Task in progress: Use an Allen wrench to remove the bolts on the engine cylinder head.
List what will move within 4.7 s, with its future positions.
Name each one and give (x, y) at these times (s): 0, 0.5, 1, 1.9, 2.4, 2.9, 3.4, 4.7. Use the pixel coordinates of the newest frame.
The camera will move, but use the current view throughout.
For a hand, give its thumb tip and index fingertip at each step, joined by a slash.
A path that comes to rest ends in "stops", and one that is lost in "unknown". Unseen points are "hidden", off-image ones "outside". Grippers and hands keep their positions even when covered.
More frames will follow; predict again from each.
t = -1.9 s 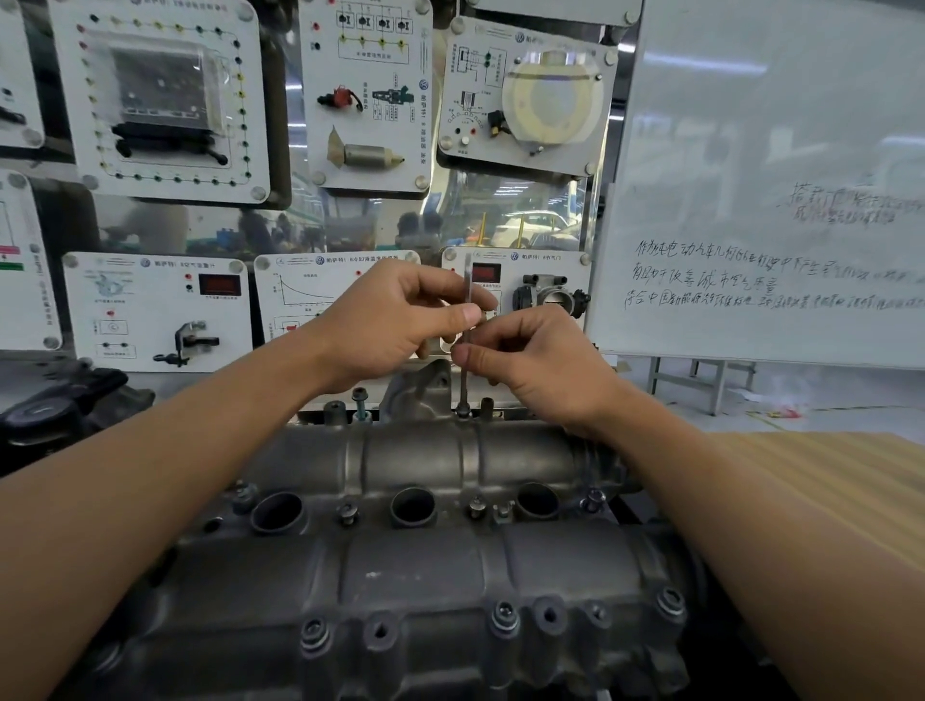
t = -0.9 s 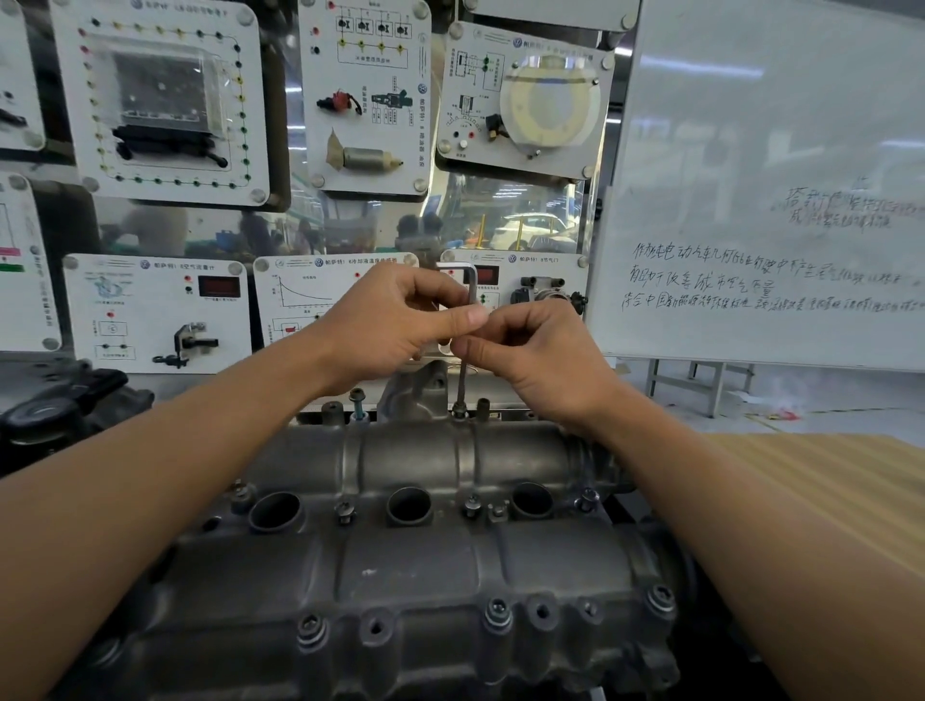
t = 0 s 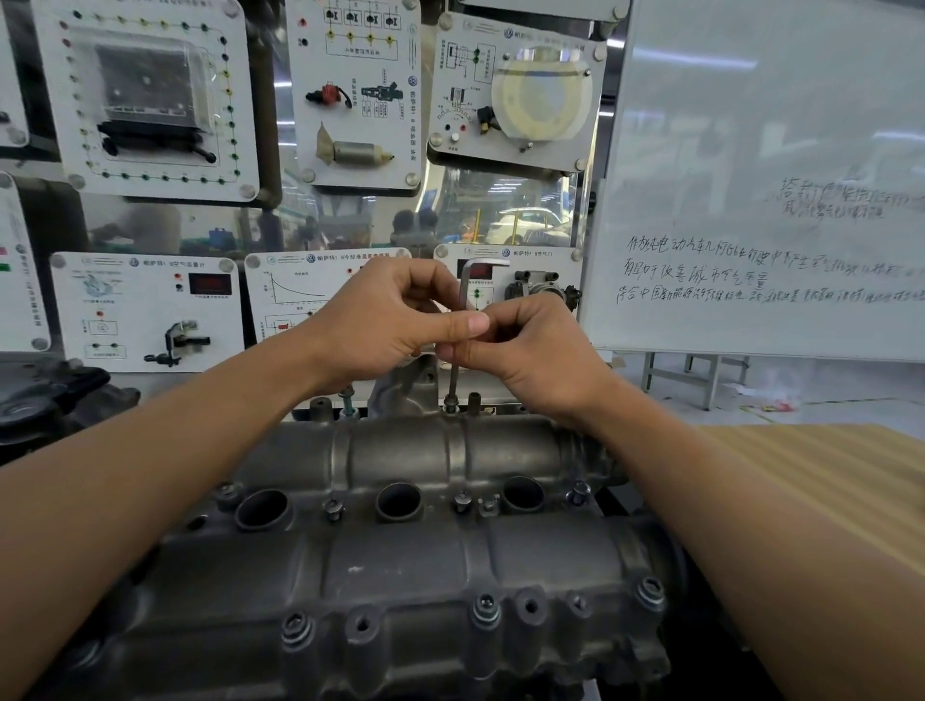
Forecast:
left hand: (484, 328)/(469, 320) (474, 316)/(478, 312) (485, 320)/(464, 322) (489, 317)/(455, 313) (462, 308)/(481, 302) (477, 316)/(448, 312) (471, 304)/(482, 296) (482, 299)/(477, 291)

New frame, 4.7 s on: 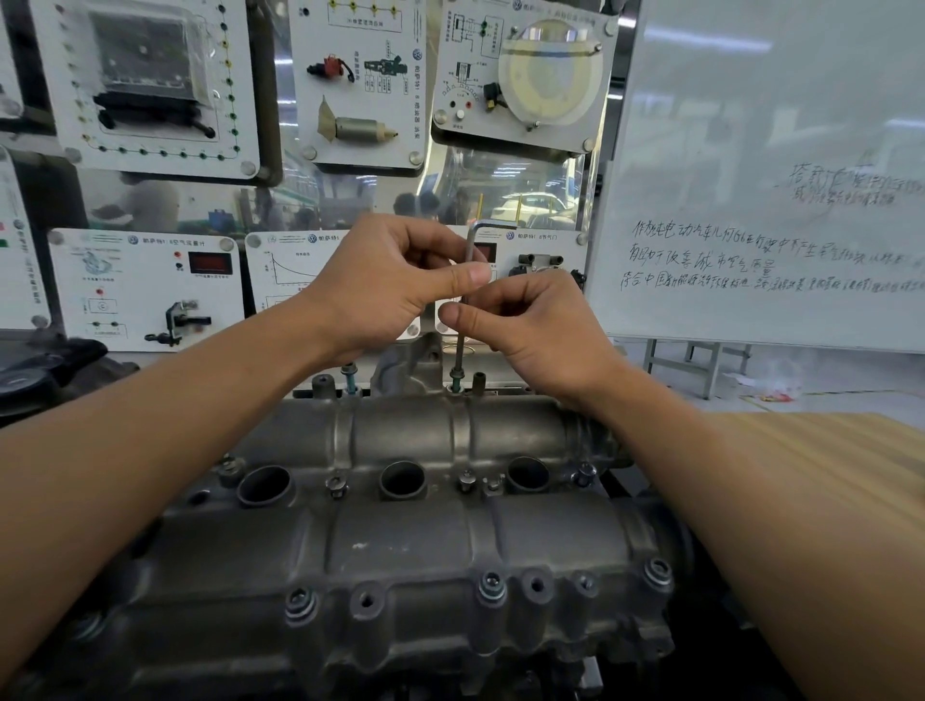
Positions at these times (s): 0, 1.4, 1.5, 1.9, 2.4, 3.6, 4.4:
left hand: (489, 274)/(484, 267) (473, 274)/(488, 264) (468, 275)/(488, 262) (494, 290)/(457, 284) (475, 270)/(466, 258) (482, 262)/(491, 256) (491, 265)/(453, 264)
right hand: (446, 313)/(453, 321) (455, 306)/(456, 325) (455, 304)/(453, 327) (450, 321)/(446, 324) (449, 307)/(456, 339) (451, 305)/(465, 342) (453, 303)/(455, 325)

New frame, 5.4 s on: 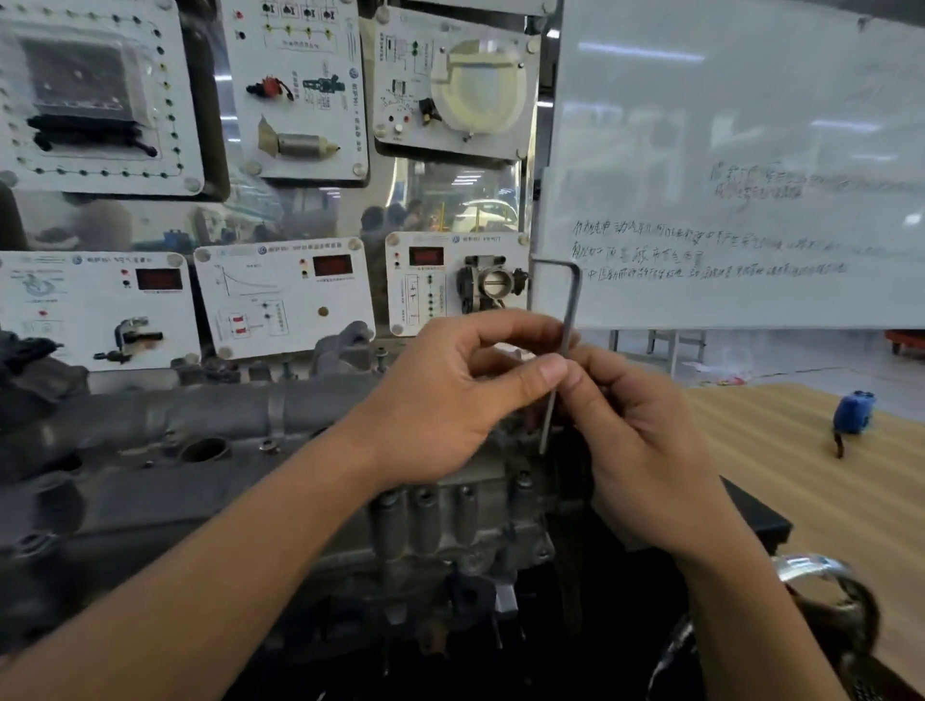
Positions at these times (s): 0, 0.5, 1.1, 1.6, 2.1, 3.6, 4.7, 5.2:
silver L-shaped Allen wrench: (562, 351) (536, 369) (534, 373) (536, 369) (537, 372) (529, 365) (539, 365) (542, 367)
left hand: (555, 364)/(580, 338) (543, 356)/(575, 339) (544, 352)/(557, 358) (554, 330)/(592, 322) (554, 345)/(572, 349) (560, 358)/(525, 333) (552, 350)/(553, 325) (555, 347)/(569, 339)
right hand: (555, 363)/(515, 370) (534, 382)/(495, 386) (512, 405)/(524, 416) (531, 395)/(513, 409) (515, 410)/(521, 423) (510, 407)/(522, 420) (519, 404)/(526, 426) (524, 410)/(518, 427)

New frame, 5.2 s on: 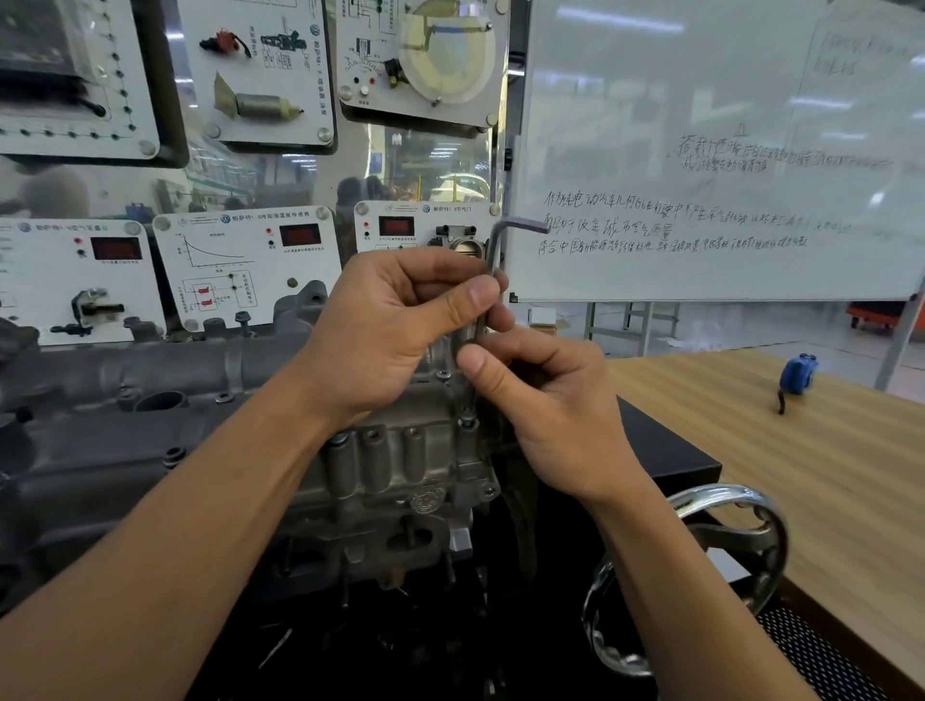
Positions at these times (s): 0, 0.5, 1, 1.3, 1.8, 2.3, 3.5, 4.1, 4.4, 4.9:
silver L-shaped Allen wrench: (481, 311) (467, 308) (476, 306) (462, 305) (477, 300) (479, 300) (473, 298) (475, 295) (469, 299) (481, 292)
left hand: (490, 290)/(506, 284) (497, 289)/(481, 270) (489, 297)/(489, 283) (492, 294)/(471, 272) (491, 305)/(491, 290) (481, 287)/(516, 269) (502, 300)/(476, 303) (487, 270)/(518, 277) (505, 295)/(467, 301) (496, 286)/(509, 285)
right hand: (466, 354)/(460, 369) (453, 358)/(461, 374) (458, 356)/(455, 372) (452, 358)/(462, 375) (463, 351)/(455, 361) (468, 345)/(452, 355) (453, 350)/(461, 354) (475, 344)/(450, 353) (451, 354)/(467, 362) (470, 349)/(465, 364)

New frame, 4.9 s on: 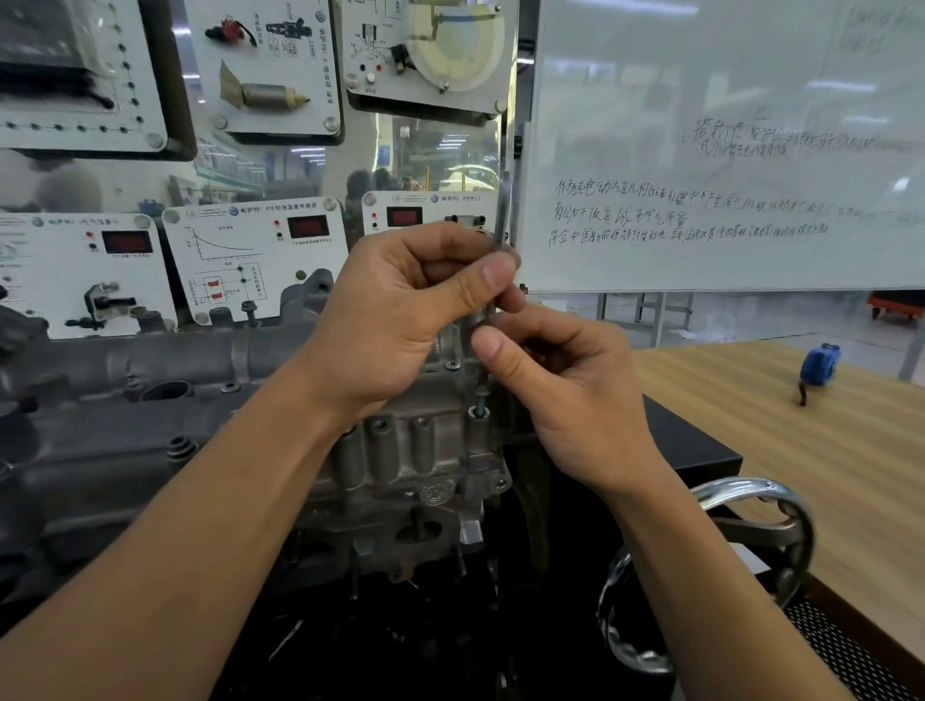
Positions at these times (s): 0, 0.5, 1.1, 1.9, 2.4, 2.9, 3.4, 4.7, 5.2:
silver L-shaped Allen wrench: (491, 275) (490, 274) (479, 277) (479, 277) (397, 211) (310, 314) (316, 310) (326, 306) (334, 304)
left hand: (507, 268)/(521, 267) (487, 258)/(518, 254) (515, 273)/(486, 274) (491, 255)/(490, 263) (393, 167)/(408, 181) (315, 289)/(330, 285) (322, 294)/(341, 282) (368, 378)/(342, 364) (346, 364)/(367, 352)
right hand: (480, 336)/(475, 351) (491, 325)/(470, 339) (471, 326)/(473, 348) (467, 343)/(479, 374) (457, 383)/(462, 383) (333, 325)/(342, 337) (324, 308)/(334, 319) (307, 306)/(324, 314) (332, 296)/(311, 298)

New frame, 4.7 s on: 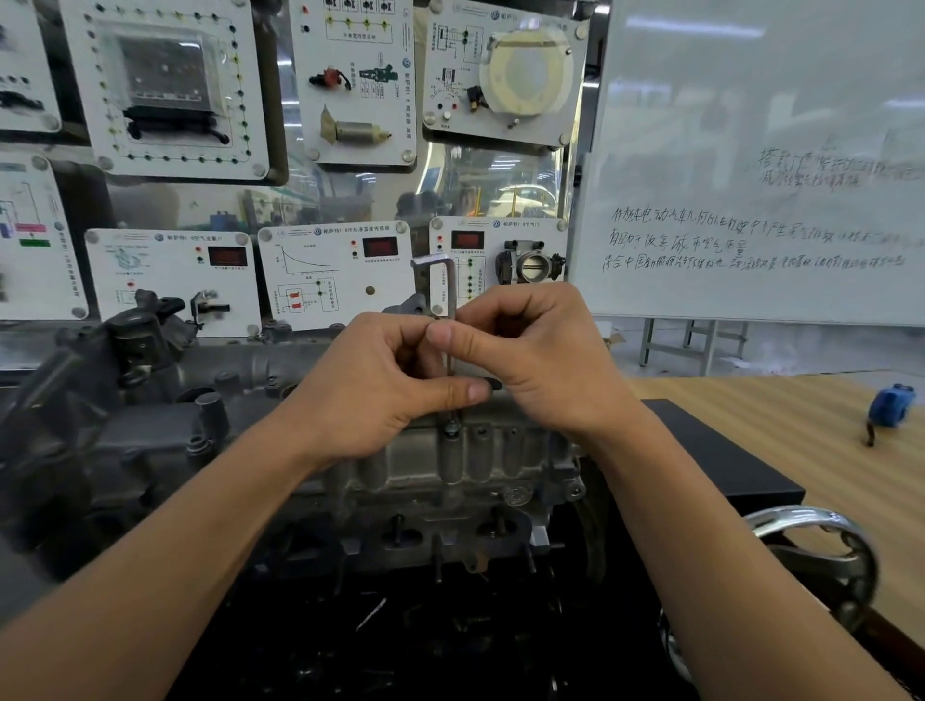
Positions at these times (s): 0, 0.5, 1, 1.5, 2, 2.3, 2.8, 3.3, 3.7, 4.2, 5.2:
left hand: (485, 392)/(455, 379) (465, 380)/(477, 371) (462, 373)/(485, 356) (484, 399)/(455, 387) (459, 374)/(484, 354) (461, 379)/(462, 361) (463, 379)/(485, 368) (478, 368)/(481, 351) (471, 374)/(484, 356) (465, 365)/(490, 360) (484, 368)/(492, 347)
right hand: (437, 332)/(448, 338) (458, 325)/(443, 326) (459, 317)/(435, 330) (433, 335)/(438, 334) (452, 308)/(450, 339) (437, 310)/(456, 312) (460, 301)/(437, 315) (433, 306)/(440, 333) (443, 308)/(428, 317) (444, 305)/(433, 335) (441, 315)/(440, 324)

